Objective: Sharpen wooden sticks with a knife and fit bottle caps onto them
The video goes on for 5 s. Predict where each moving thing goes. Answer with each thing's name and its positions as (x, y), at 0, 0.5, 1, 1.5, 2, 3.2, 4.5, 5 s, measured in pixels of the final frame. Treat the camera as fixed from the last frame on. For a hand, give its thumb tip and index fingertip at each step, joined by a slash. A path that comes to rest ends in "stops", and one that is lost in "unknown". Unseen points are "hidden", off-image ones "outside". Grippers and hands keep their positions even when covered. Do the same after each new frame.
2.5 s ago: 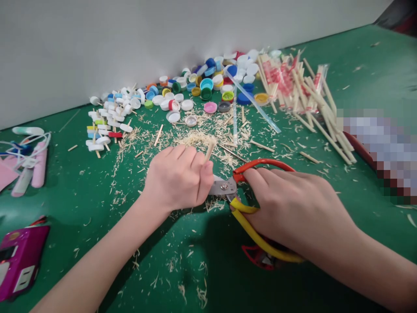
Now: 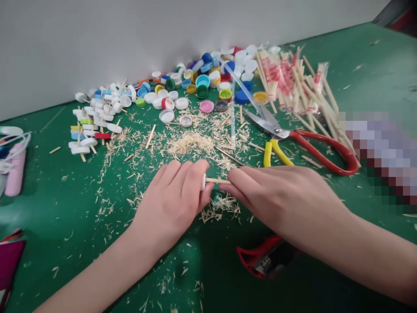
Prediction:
white bottle cap: (203, 181) (206, 176) (218, 184) (206, 176) (212, 186) (352, 198) outside outside
wooden stick: (222, 182) (224, 178) (221, 176) (242, 159) (232, 162) stops
left hand: (208, 183)/(206, 165) (214, 179)/(212, 163) (223, 182)/(218, 165) (212, 180)/(209, 160) (226, 196)/(216, 174) (343, 205)/(358, 185) outside outside
right hand: (223, 187)/(242, 192) (228, 184)/(252, 199) (234, 179)/(251, 199) (247, 161)/(253, 163) (229, 189)/(224, 177) outside unknown

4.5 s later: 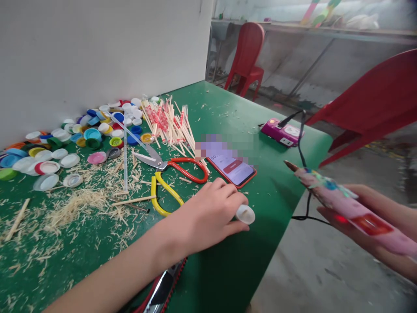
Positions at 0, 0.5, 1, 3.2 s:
white bottle cap: (245, 215) (245, 212) (247, 216) (250, 230)
pink glue gun: hidden (344, 266) hidden (304, 173)
left hand: (247, 228)/(242, 211) (249, 226)/(244, 208) (249, 229)/(246, 211) (253, 244)/(245, 226)

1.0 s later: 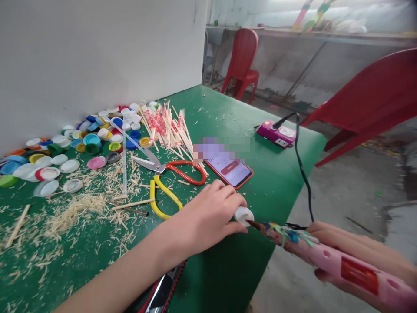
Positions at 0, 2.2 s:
white bottle cap: (244, 217) (247, 230)
left hand: (247, 229)/(243, 212) (250, 244)/(242, 226)

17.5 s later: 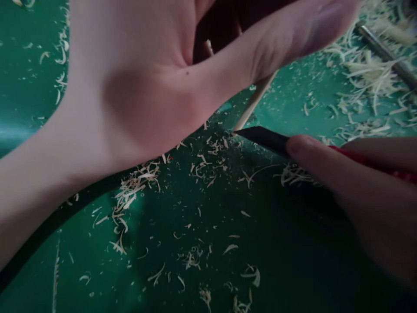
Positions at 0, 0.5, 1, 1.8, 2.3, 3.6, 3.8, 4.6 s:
red utility knife: hidden hidden (363, 170) hidden hidden hidden hidden (277, 22)

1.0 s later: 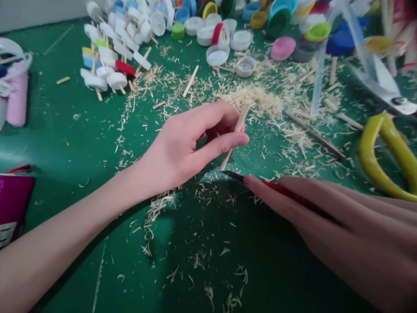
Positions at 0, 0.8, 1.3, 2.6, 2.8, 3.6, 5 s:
wooden stick: (235, 136) (235, 114) (225, 92) (226, 91) (221, 90) (207, 83) (197, 85)
red utility knife: (287, 193) (299, 159) (283, 142) (262, 137) (257, 130) (235, 119) (241, 110)
left hand: (247, 136)/(229, 144) (250, 105)/(234, 119) (241, 86)/(228, 103) (233, 94)/(225, 109) (230, 90)/(220, 109) (216, 78)/(210, 101) (209, 70)/(205, 92)
right hand: (310, 215)/(253, 187) (310, 176)/(268, 144) (290, 158)/(246, 131) (275, 155)/(236, 126) (274, 133)/(227, 117) (245, 128)/(209, 114) (250, 118)/(214, 104)

